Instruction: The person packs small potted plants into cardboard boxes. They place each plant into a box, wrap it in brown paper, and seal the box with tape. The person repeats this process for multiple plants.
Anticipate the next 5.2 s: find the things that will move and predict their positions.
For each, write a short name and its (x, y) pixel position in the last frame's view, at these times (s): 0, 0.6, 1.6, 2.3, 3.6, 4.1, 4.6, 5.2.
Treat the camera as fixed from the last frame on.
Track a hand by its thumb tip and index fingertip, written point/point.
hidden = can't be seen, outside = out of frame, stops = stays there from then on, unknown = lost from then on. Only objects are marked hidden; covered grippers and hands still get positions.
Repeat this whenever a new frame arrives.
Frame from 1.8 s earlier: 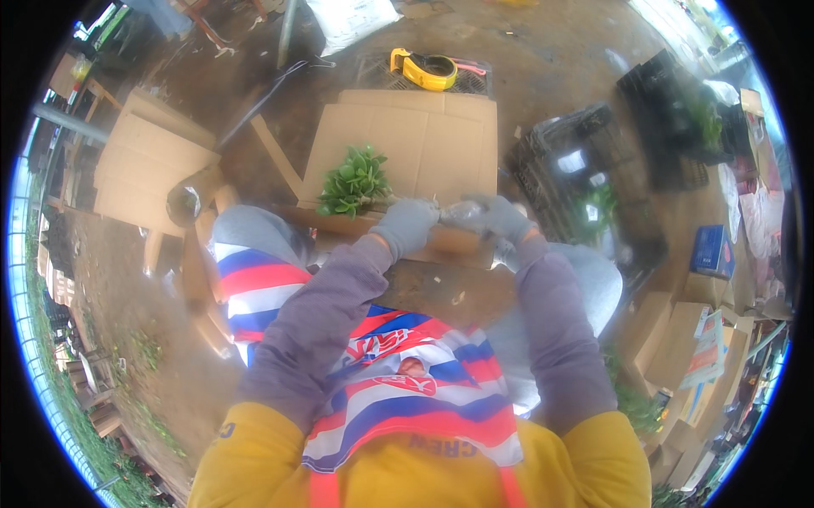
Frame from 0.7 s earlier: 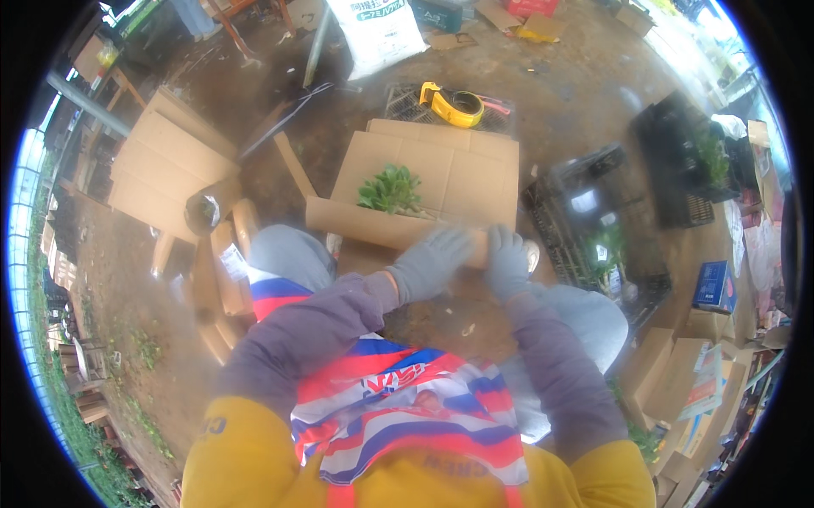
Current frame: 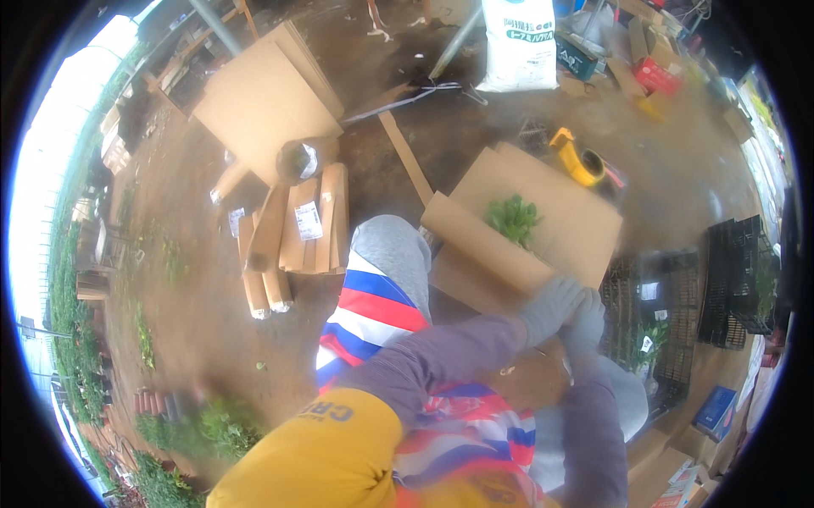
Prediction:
small leafy green potted plant: (513, 222) (510, 228) (503, 228) (504, 211) (484, 209) (493, 211) (495, 210) (492, 180)
brown cardboard wrapping sheet: (509, 248) (509, 248) (516, 258) (517, 249) (504, 256) (509, 253) (509, 255) (508, 223)
yellow tape dispenser: (579, 159) (579, 159) (645, 279) (598, 374) (636, 295) (627, 316) (628, 316) (563, 336)
left hand: (567, 310)/(573, 295) (567, 309)/(570, 299) (561, 306)/(564, 297) (559, 292)/(562, 286) (526, 293)/(539, 283) (528, 297)/(541, 287) (535, 292)/(547, 281) (527, 266)/(546, 251)
right hand: (574, 306)/(583, 293) (572, 321)/(583, 297) (661, 268)/(660, 261) (583, 374)/(598, 360) (630, 293)/(635, 283) (620, 310)/(608, 303) (630, 298)/(620, 294) (550, 332)/(554, 320)

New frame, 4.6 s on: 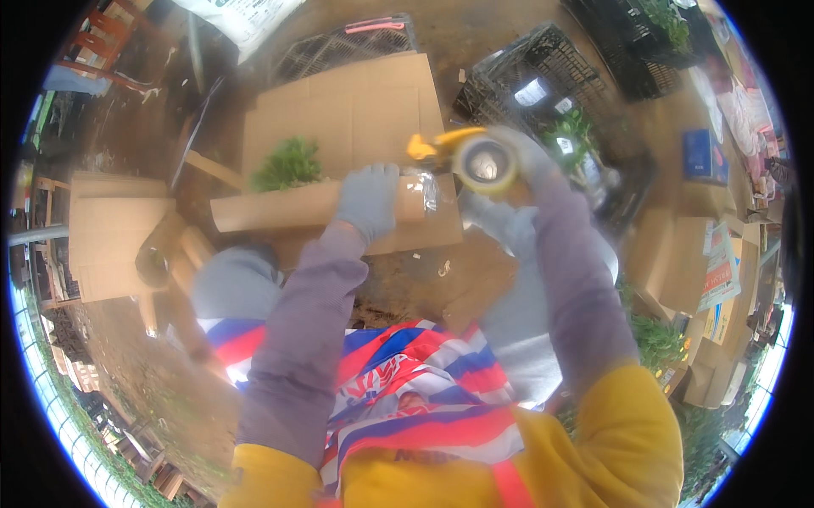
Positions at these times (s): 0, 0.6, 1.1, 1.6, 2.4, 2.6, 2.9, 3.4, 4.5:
small leafy green potted plant: (289, 166) (270, 143) (271, 154) (257, 176) (258, 169) (259, 168) (259, 169) (259, 168) (310, 184)
brown cardboard wrapping sheet: (331, 190) (313, 164) (309, 173) (294, 197) (294, 191) (294, 191) (292, 191) (292, 189) (335, 207)
yellow tape dispenser: (472, 159) (409, 237) (446, 252) (380, 77) (374, 88) stops
left hand: (384, 199)/(388, 180) (359, 183)/(367, 155) (364, 183)/(370, 163) (352, 208)/(357, 190) (359, 202)/(361, 182) (361, 201)/(363, 181) (359, 203)/(363, 182) (362, 208)/(363, 184) (319, 238)/(309, 231)
right hand: (488, 126)/(476, 130) (432, 222)/(429, 207) (473, 222)/(468, 206) (398, 127)/(390, 113) (376, 216)/(396, 158) (384, 215)/(394, 159) (377, 202)/(376, 164) (387, 209)/(385, 170) (438, 212)/(428, 165)

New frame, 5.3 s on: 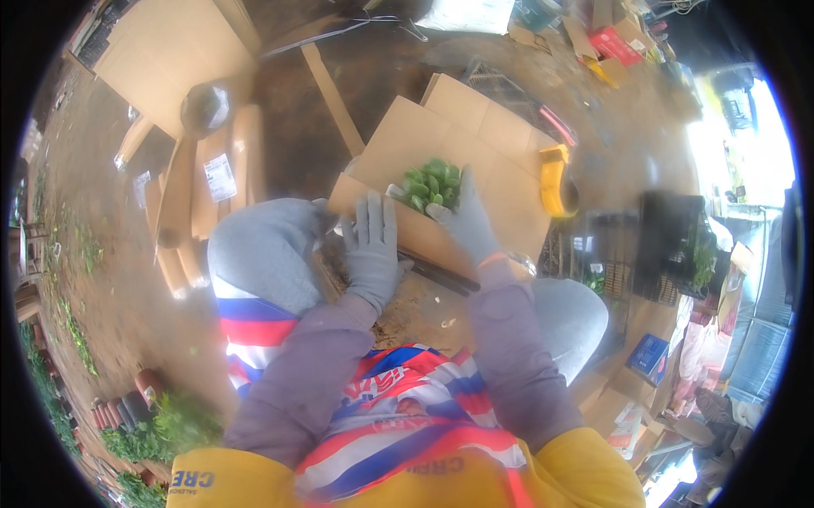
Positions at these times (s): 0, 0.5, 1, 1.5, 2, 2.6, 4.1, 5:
small leafy green potted plant: (432, 185) (425, 179) (429, 182) (418, 179) (415, 180) (413, 190) (406, 172) hidden
brown cardboard wrapping sheet: (432, 226) (425, 225) (432, 232) (431, 233) (433, 237) (430, 221) (435, 215) (440, 205)
left hand: (408, 260)/(382, 198) (392, 239)/(382, 190) (396, 237)/(407, 202) (404, 237)/(418, 207) (409, 240)/(425, 212) (424, 249)/(457, 231) (435, 214)/(440, 206) (423, 183)/(423, 176)
right hand: (429, 202)/(464, 169) (408, 200)/(454, 160) (421, 192)/(463, 154) (410, 183)/(430, 161) (410, 180)/(424, 162) (410, 185)/(414, 175) (499, 231)/(506, 201) (492, 264)/(505, 223)

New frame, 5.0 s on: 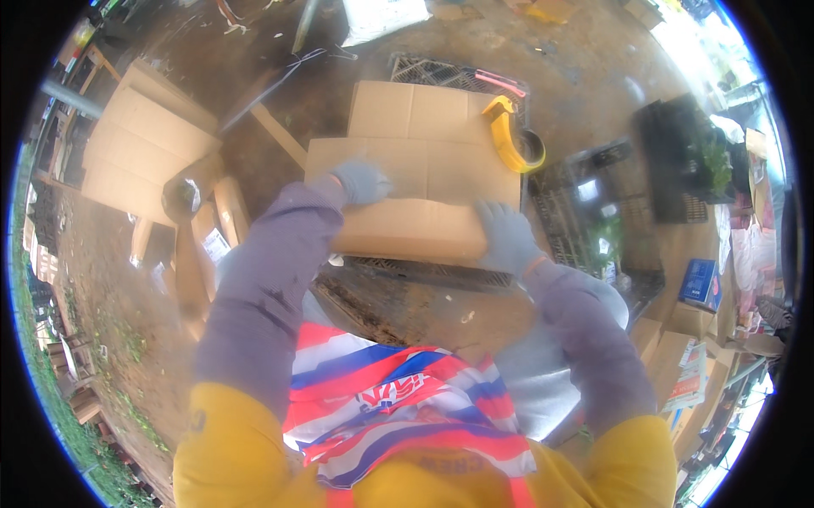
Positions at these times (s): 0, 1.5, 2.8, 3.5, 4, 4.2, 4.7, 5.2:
brown cardboard wrapping sheet: (410, 210) (402, 208) (392, 211) (402, 194) (404, 192) (407, 192) (405, 191) (413, 191)
left hand: (387, 195)/(388, 187) (386, 180)/(384, 175) (438, 237)/(434, 175) (442, 216)/(452, 173) (413, 214)/(413, 170) (376, 213)/(377, 157) (399, 219)/(411, 157) (420, 214)/(429, 168)
right hand: (482, 249)/(480, 204) (480, 241)/(482, 197) (479, 250)/(476, 199) (492, 235)/(495, 189) (489, 236)/(494, 187) (491, 229)/(495, 181) (489, 229)/(495, 179) (506, 203)/(519, 175)

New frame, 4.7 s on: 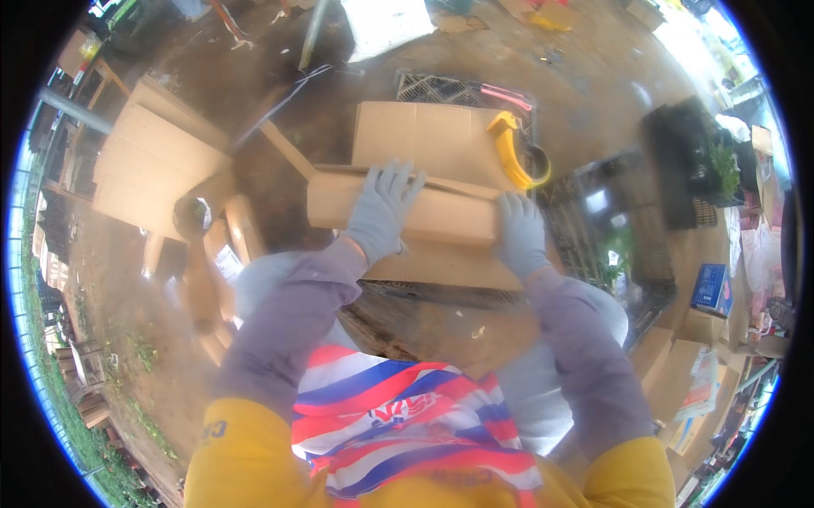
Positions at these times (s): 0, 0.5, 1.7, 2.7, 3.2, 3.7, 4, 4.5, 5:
brown cardboard wrapping sheet: (413, 210) (421, 209) (424, 217) (454, 197) (453, 169) (454, 168) (454, 177) (448, 204) (446, 169)
yellow tape dispenser: (519, 154) (519, 154) (489, 201) (510, 218) (507, 216) (511, 224) (512, 220) (509, 235) (511, 209)
left hand: (408, 238)/(417, 176) (428, 232)/(437, 186) (442, 219)/(444, 206) (458, 184)/(460, 154) (451, 184)/(467, 150) (453, 190)/(470, 144) (453, 180)/(466, 163) (445, 197)/(464, 165) (455, 170)/(467, 137)
right hand: (497, 245)/(502, 195) (514, 219)/(527, 190) (495, 173)/(507, 170) (507, 235)/(532, 218) (508, 224)/(532, 207) (514, 244)/(536, 220) (513, 250)/(535, 224) (507, 256)/(531, 235) (510, 220)/(530, 205)

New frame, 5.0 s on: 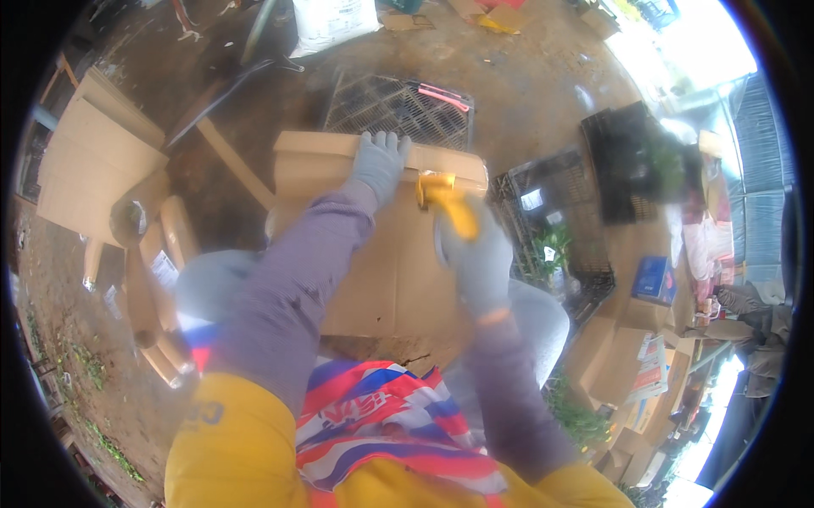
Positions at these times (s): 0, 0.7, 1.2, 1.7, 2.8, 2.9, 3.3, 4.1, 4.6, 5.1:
brown cardboard wrapping sheet: (380, 169) (376, 176) (393, 184) (388, 157) (385, 159) (386, 156) (327, 192) (324, 210) (339, 192) (349, 164)
yellow tape dispenser: (446, 210) (435, 191) (395, 181) (379, 138) (521, 223) (524, 228) (505, 220) (466, 263) (474, 248) (472, 242)
left hand: (389, 170)/(403, 137) (337, 203)/(323, 145) (351, 216)/(341, 164) (350, 167)/(347, 127) (415, 167)/(422, 127) (418, 163)/(423, 129) (352, 203)/(369, 169) (374, 241)/(394, 209) (400, 216)/(413, 180) (391, 204)/(422, 161)
right hand: (444, 221)/(465, 206) (451, 167)/(459, 149) (390, 165)/(407, 149) (379, 136)/(399, 121) (547, 223)/(554, 210) (547, 232)/(553, 221) (527, 216)/(530, 205) (485, 243)/(481, 234) (485, 246)/(499, 231) (493, 247)/(497, 233)

